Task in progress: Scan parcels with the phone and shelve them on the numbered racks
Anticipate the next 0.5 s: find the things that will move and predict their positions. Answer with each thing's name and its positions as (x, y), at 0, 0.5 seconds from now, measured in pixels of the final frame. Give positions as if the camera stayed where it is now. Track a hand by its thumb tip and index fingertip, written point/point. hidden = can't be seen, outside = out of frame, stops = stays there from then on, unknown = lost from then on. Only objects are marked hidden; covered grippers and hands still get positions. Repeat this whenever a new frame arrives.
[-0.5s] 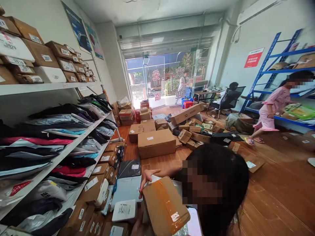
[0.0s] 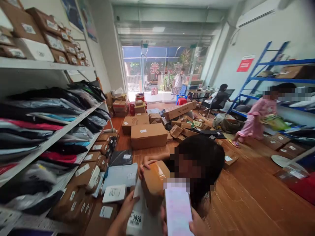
small cardboard box with orange tape: (156, 182) (170, 196)
white bubble mailer labeled 3028: (143, 213) (150, 203)

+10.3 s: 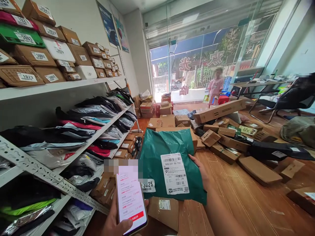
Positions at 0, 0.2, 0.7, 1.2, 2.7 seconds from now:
smartphone: (130, 199) (137, 194) stops
left hand: (135, 215)/(120, 187) (137, 214)/(123, 179) (138, 208)/(127, 174) (139, 205)/(124, 178) (138, 209)/(127, 177)
right hand: (184, 155)/(182, 157) (184, 159)/(185, 155) (183, 164)/(185, 154) (182, 153)/(182, 155) (181, 155)/(185, 155)

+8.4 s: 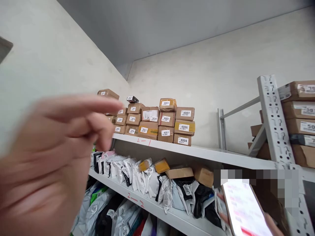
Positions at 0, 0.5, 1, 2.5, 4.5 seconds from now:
smartphone: hidden (227, 151) hidden (215, 149) (215, 149)

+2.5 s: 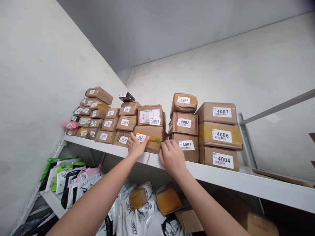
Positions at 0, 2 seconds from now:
right hand: (161, 150)/(161, 145) (139, 115)/(155, 103)

